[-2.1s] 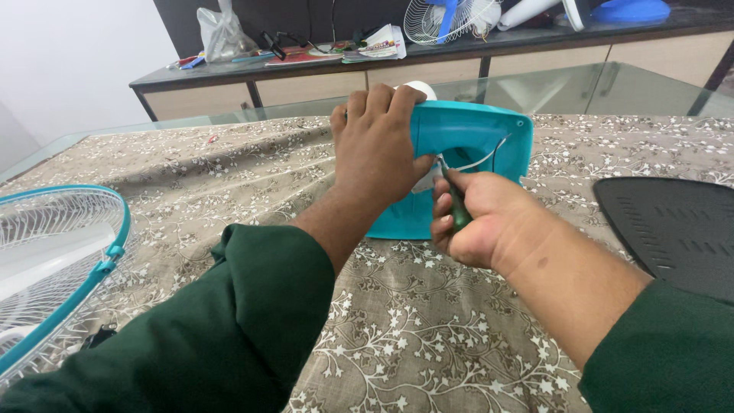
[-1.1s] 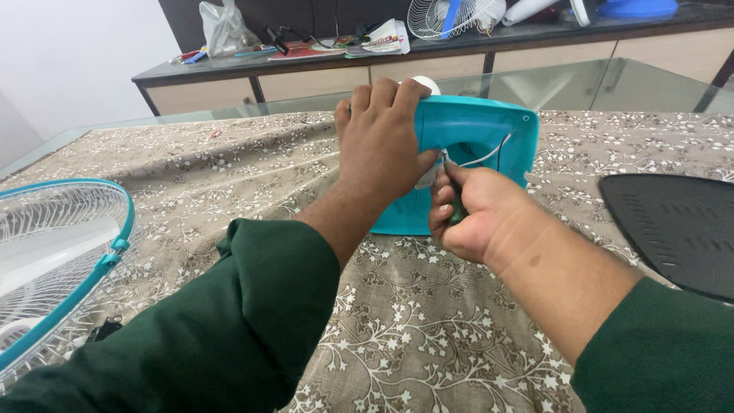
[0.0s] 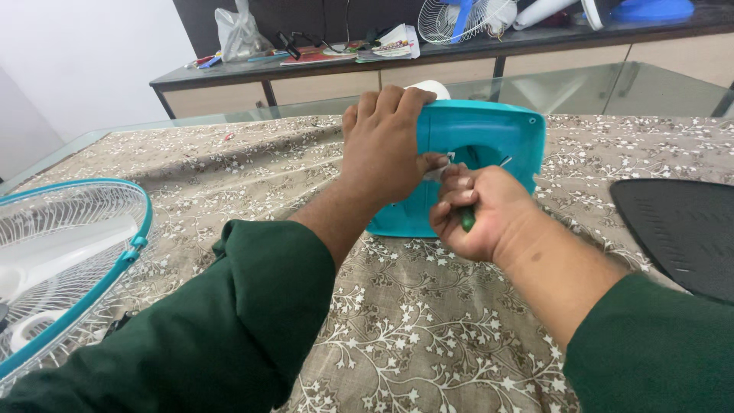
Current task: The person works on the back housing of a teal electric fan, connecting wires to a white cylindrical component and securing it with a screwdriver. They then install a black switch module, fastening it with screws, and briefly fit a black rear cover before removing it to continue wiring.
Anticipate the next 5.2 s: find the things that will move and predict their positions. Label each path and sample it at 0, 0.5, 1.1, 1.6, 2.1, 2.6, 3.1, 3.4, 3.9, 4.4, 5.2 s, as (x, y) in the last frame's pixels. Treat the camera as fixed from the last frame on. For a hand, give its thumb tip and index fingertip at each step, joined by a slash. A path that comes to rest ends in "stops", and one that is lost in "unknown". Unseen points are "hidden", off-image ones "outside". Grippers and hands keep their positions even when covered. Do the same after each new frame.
green screwdriver: (463, 204) (400, 289) (395, 319) (314, 313) (295, 316) (301, 315) (299, 317) (299, 322) (301, 326) (201, 300) (207, 316)
white cylindrical capacitor: (435, 172) (438, 171) (438, 171) (438, 171) (434, 170) (458, 185) (459, 182) (464, 183) (465, 189) stops
black switch module with white buttons: (118, 325) (118, 325) (118, 325) (118, 325) (118, 325) (118, 325) (118, 325) (118, 325) (118, 325) (118, 325) (105, 347)
left hand: (439, 162)/(429, 98) (400, 182)/(394, 132) (360, 323)/(368, 307) (283, 328)/(281, 322) (274, 325)/(275, 319) (278, 324)/(279, 317) (279, 325)/(280, 320) (278, 326)/(278, 317) (278, 329)/(277, 324) (188, 313)/(191, 304) (137, 368)/(114, 341)
right hand: (454, 173)/(459, 167) (389, 304)/(409, 301) (385, 330)/(398, 306) (387, 317)/(399, 310) (440, 159)/(443, 177) (450, 174)/(459, 171) (449, 180)/(457, 162) (451, 182)/(463, 163) (431, 213)/(456, 196) (379, 299)/(388, 281) (382, 294)/(393, 288)

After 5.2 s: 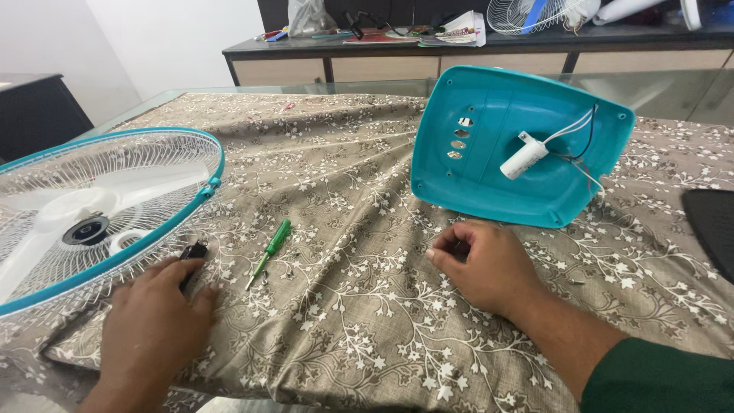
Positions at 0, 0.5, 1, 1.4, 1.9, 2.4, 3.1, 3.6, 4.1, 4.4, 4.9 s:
black switch module with white buttons: (190, 262) (191, 276) (358, 244) (516, 229) (528, 258) (504, 193) (473, 148) (468, 151) stops
left hand: (211, 286)/(194, 261) (177, 288)/(171, 269) (334, 260)/(324, 244) (445, 219)/(431, 192) (435, 172)/(434, 165) (450, 192)/(441, 170) (461, 195)/(441, 172) (461, 191)/(436, 180) stops
right hand: (431, 256)/(441, 254) (431, 257)/(443, 253) (418, 247)/(415, 233) (506, 221)/(497, 221) (522, 253)/(510, 248) (481, 203)/(492, 193) (456, 158)/(492, 150) (453, 160)/(483, 154) (469, 143)/(486, 140) (467, 136)/(485, 125) (466, 135)/(479, 122)

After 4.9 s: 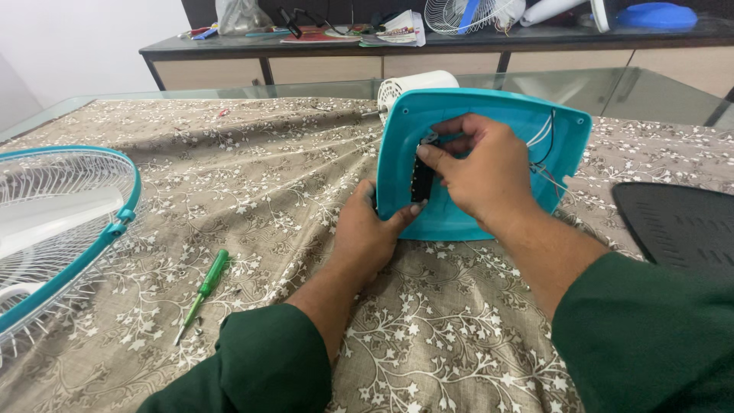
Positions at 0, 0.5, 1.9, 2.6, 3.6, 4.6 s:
right hand: (421, 151)/(433, 136) (420, 153)/(433, 134) (420, 152)/(429, 136) (423, 148)/(442, 143) (427, 159)/(445, 144) (521, 293)/(526, 284)

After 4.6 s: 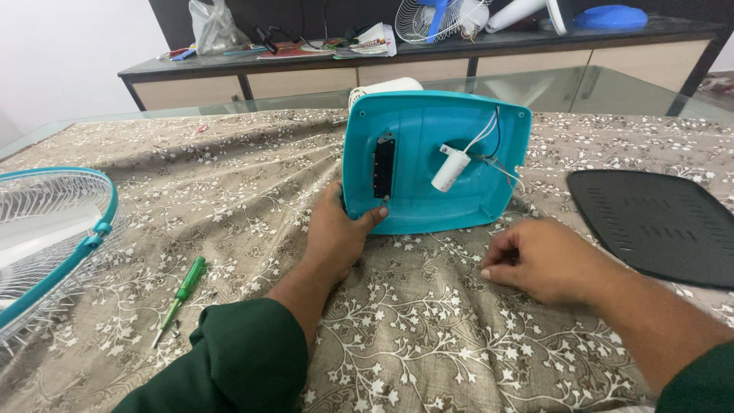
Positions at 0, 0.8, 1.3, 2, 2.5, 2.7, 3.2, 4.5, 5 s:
green screwdriver: (181, 299) (181, 299) (181, 299) (181, 299) (181, 299) (181, 299) (181, 299) (213, 245) (425, 259)
small metal screw: (483, 267) (388, 202) (389, 201) (386, 201) stops
left hand: (384, 212)/(361, 197) (381, 209)/(356, 193) (380, 208)/(359, 190) (380, 209)/(359, 190) (379, 211)/(358, 188) (378, 212)/(359, 186) (373, 224)/(328, 169) (217, 251)/(223, 244) (388, 236)/(381, 211)
right hand: (481, 276)/(488, 268) (390, 207)/(390, 207) (385, 205)/(387, 210) (384, 207)/(385, 209) (384, 209)/(385, 211) (382, 211)/(384, 211) (382, 214)/(388, 210) (395, 218)/(388, 232) (423, 255)/(418, 262)

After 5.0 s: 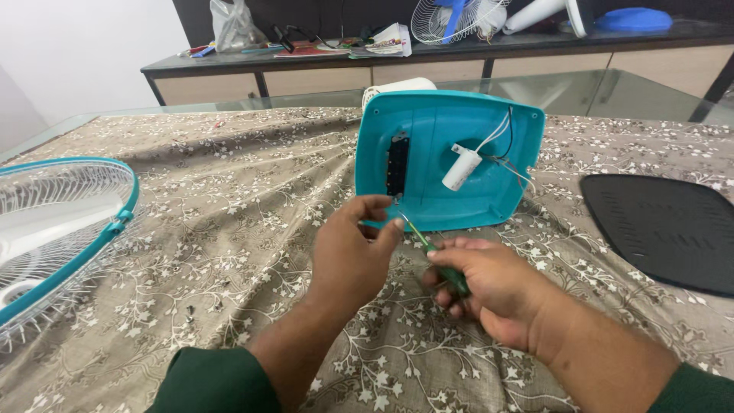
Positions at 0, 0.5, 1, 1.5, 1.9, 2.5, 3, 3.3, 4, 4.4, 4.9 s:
green screwdriver: (435, 255) (428, 247) (421, 241) (420, 239) (419, 240) (412, 234) stops
left hand: (399, 231)/(393, 206) (391, 206)/(409, 214) (395, 203)/(408, 211) (395, 199)/(412, 207) (395, 200)/(411, 206) (391, 200)/(406, 209) (392, 197)/(407, 207) (392, 198)/(407, 207) (394, 199)/(405, 212) (391, 201)/(406, 210) (375, 214)/(370, 213)
right hand: (433, 250)/(428, 257) (422, 235)/(416, 239) (418, 233)/(411, 241) (418, 229)/(412, 227) (419, 228)/(413, 225) (408, 218)/(411, 218) (409, 219)/(398, 230) (412, 218)/(408, 217) (406, 215)/(407, 218) (412, 217)/(406, 220) (410, 219)/(412, 230)

